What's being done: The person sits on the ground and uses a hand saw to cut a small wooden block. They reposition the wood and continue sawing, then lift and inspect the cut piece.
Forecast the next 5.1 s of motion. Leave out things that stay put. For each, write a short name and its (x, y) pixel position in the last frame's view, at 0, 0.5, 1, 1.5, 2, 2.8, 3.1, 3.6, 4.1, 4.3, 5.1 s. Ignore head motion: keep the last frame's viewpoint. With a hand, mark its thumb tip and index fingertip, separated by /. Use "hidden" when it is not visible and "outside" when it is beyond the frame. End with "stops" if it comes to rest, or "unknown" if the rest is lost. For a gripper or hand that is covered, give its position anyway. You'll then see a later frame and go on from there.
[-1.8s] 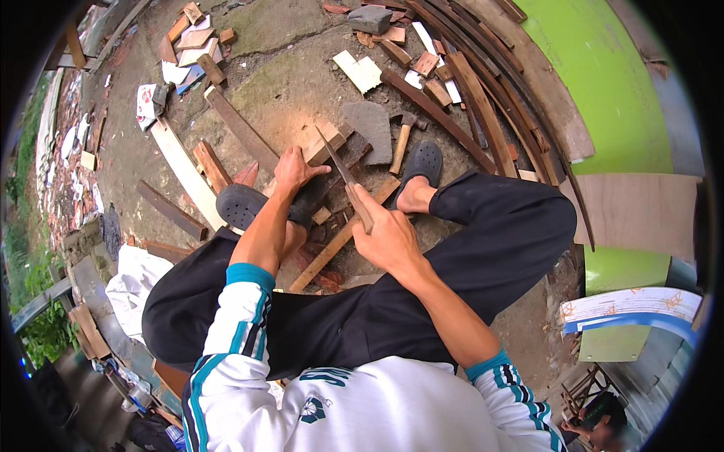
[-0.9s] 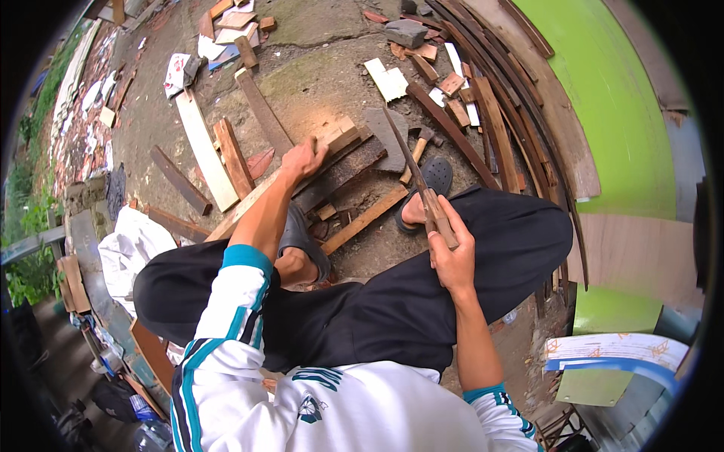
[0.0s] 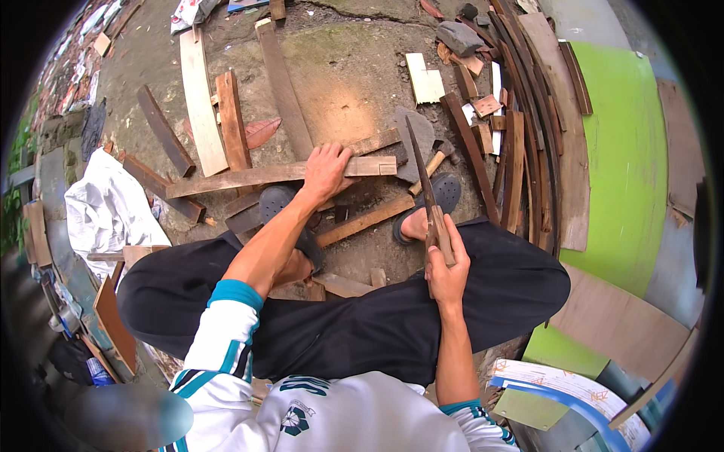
hand saw with wooden handle: (428, 190) (423, 187) (425, 188) (427, 194) (432, 194) (432, 196) (436, 197) (436, 199) (434, 197) (433, 195) (443, 194)
light brown notched wooden beam: (283, 173) (283, 172) (280, 157) (286, 150) (291, 149) stops
small wooden offcut block: hidden hidden hidden hidden (354, 109) (349, 95) stops
left hand: (354, 180)/(349, 157) (352, 176)/(346, 151) (353, 155)/(341, 124) (388, 157)/(375, 116) (372, 110)/(355, 113) (367, 134)/(356, 127) (362, 120)/(355, 124) (367, 147)/(364, 125) (369, 160)/(368, 134) (375, 174)/(367, 137) (383, 160)/(373, 125)

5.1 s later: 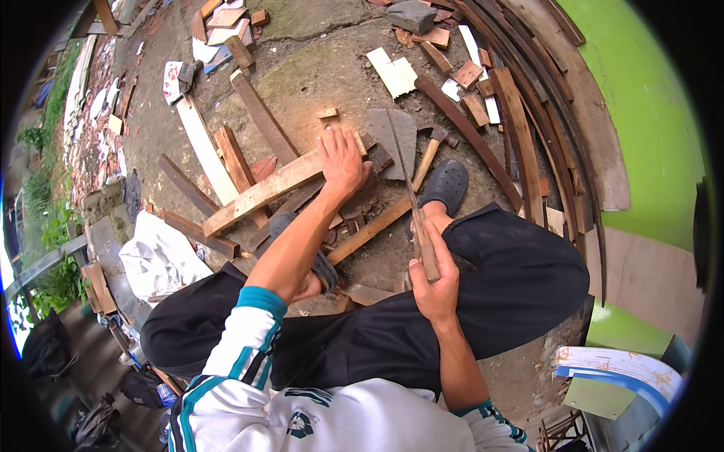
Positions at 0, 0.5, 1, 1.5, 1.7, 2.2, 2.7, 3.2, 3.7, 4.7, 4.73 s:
hand saw with wooden handle: (409, 190) (380, 204) (360, 189) (356, 173) (355, 178) (356, 174) (365, 204) (364, 187) (362, 203) (440, 187) (442, 187)
left hand: (373, 166)/(352, 136) (340, 178)/(314, 141) (348, 173)/(321, 150) (345, 174)/(319, 151) (346, 174)/(320, 152) (348, 173)/(321, 149) (348, 174)/(321, 151) (348, 173)/(320, 151) (348, 172)/(321, 150) (358, 175)/(332, 139) (362, 173)/(337, 135)
right hand: (416, 261)/(429, 221) (382, 254)/(397, 218) (375, 241)/(380, 214) (374, 223)/(376, 200) (368, 230)/(371, 206) (371, 237)/(375, 214) (378, 259)/(381, 231) (388, 242)/(389, 219) (382, 264)/(387, 238) (457, 231)/(458, 203) (461, 230)/(463, 201)

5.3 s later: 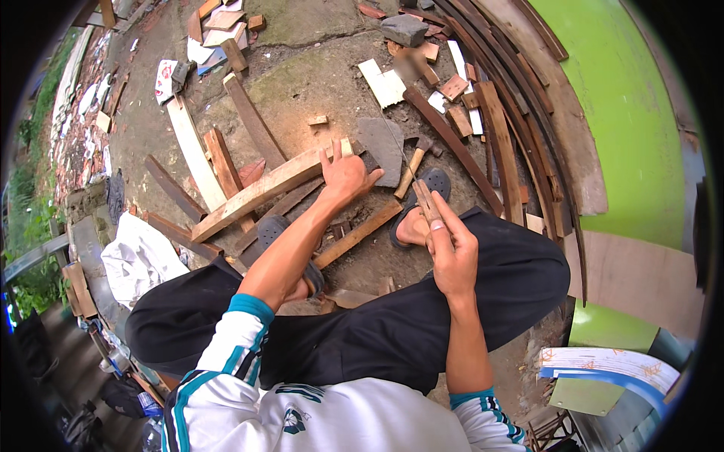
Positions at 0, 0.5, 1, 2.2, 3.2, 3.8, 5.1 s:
hand saw with wooden handle: (412, 172) (423, 156) (398, 147) (379, 131) (366, 206) (319, 192) (262, 169)
light brown notched wooden beam: (269, 186) (271, 190) (267, 195) (251, 157) (154, 158) (193, 127) (160, 205)
left hand: (375, 172)/(348, 166) (354, 154)/(336, 150) (345, 144)/(328, 136) (275, 90)/(270, 112) (33, 133)/(77, 74) (73, 98)/(123, 44) (53, 214)/(66, 183)
right hand: (435, 224)/(433, 196) (443, 220)/(445, 191) (422, 213)/(428, 187) (389, 194)/(389, 172) (373, 184)/(355, 166) (346, 190)/(328, 174) (289, 237)/(290, 208)

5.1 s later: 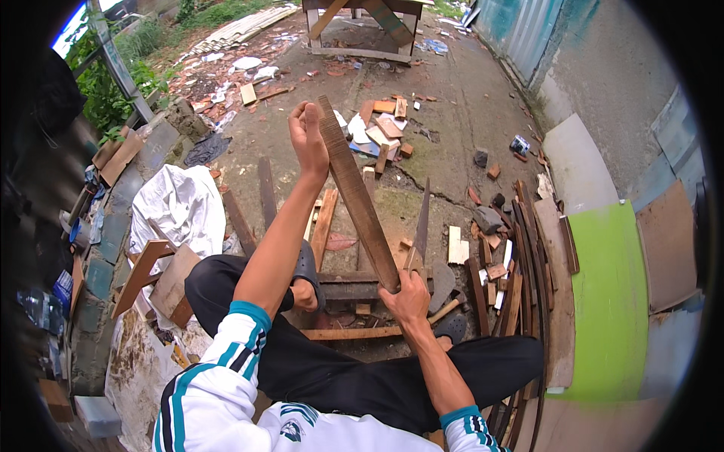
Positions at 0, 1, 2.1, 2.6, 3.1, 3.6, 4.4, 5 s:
hand saw with wooden handle: (420, 237) (410, 281) (462, 300) (456, 296) (456, 288) stops
light brown notched wooden beam: (358, 198) (358, 281) (364, 277) (373, 274) (375, 268) (425, 272) (425, 275) (414, 273)
thick blackish wooden beam: (353, 287) (353, 287) (353, 287) (353, 287) (353, 287) (353, 287) (356, 271) (352, 269)
left hand: (314, 107)/(317, 108) (353, 239)/(333, 240) (366, 232)/(343, 227) (383, 232)/(357, 225) (390, 230)/(365, 225) (402, 239)/(389, 241) (375, 263)/(353, 258) (349, 297)/(350, 262)
right hand: (384, 288)/(399, 272) (380, 304)/(393, 300) (431, 322)/(444, 308) (422, 320)/(435, 307) (408, 284)/(415, 285) (412, 273)/(420, 271) (413, 278)/(422, 275) (404, 273)/(418, 267)

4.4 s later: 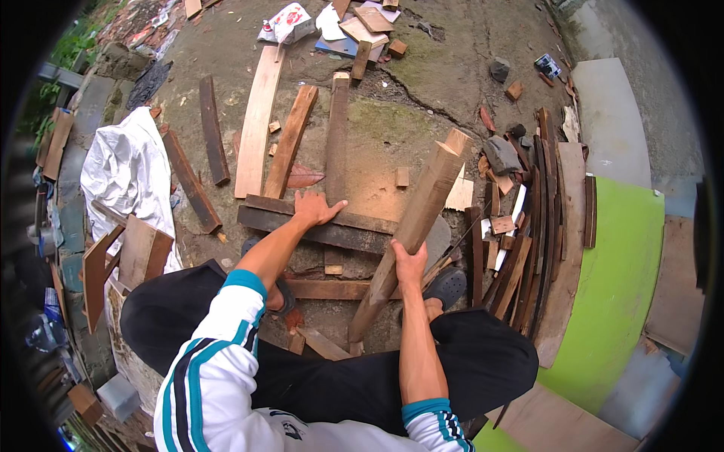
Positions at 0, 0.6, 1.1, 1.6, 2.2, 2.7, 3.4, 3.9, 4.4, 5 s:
light brown notched wooden beam: (411, 235) (396, 235) (412, 238) (399, 228) (414, 232) (404, 233) (405, 230) (399, 232) (367, 239) (359, 254)
dark brown notched wooden beam: (336, 158) (336, 158) (336, 158) (336, 158) (346, 99) (334, 30) (162, 239) (124, 399) outside outside
thick blackish wooden beam: (320, 226) (301, 248) (305, 244) (253, 312) stops
left hand: (348, 205)/(322, 193) (317, 249)/(315, 206) (306, 249)/(315, 209) (345, 188)/(314, 183) (343, 164)/(320, 154) (345, 90)/(318, 75) (314, 169)/(284, 137) (298, 210)/(271, 158) (346, 280)/(325, 239) (318, 250)/(321, 225)
right hand: (394, 241)/(407, 231) (382, 238)/(403, 225) (397, 243)/(415, 229) (376, 244)/(394, 231) (389, 250)/(407, 239) (383, 250)/(398, 238) (384, 249)/(402, 234) (379, 266)/(398, 236) (346, 285)/(359, 253) (340, 300)/(346, 271)

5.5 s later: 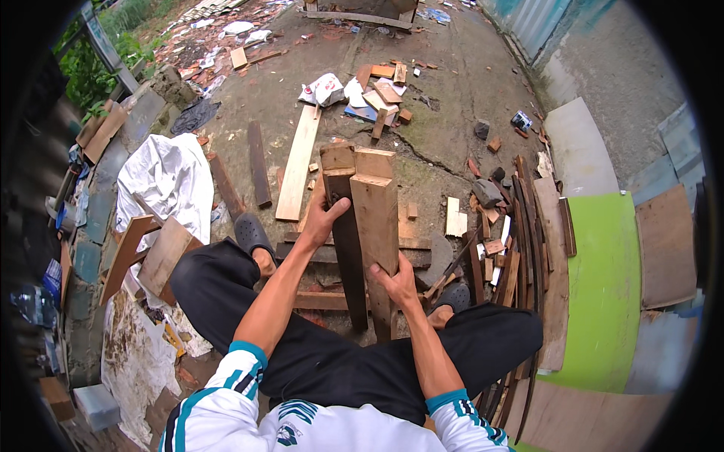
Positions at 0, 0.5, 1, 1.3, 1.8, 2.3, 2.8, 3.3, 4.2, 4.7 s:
light brown notched wooden beam: (378, 235) (382, 242) (385, 243) (386, 243) (389, 244) (389, 244) (388, 243) (376, 242) (360, 254) (390, 236)
dark brown notched wooden beam: (346, 235) (345, 242) (350, 242) (350, 243) (352, 244) (352, 242) (351, 241) (342, 240) (331, 244) (372, 225)
left hand: (348, 202)/(346, 184) (353, 202)/(351, 177) (372, 210)/(361, 177) (374, 211)/(362, 180) (376, 211)/(366, 181) (375, 211)/(365, 181) (374, 212)/(364, 181) (358, 207)/(352, 178) (332, 215)/(347, 171) (399, 242)/(365, 186)
right hand: (370, 268)/(379, 248) (369, 268)/(378, 248) (370, 267)/(379, 252) (370, 268)/(378, 254) (371, 269)/(378, 253) (371, 269)/(377, 252) (370, 269)/(376, 254) (375, 269)/(371, 252) (362, 283)/(344, 243) (388, 252)/(379, 222)

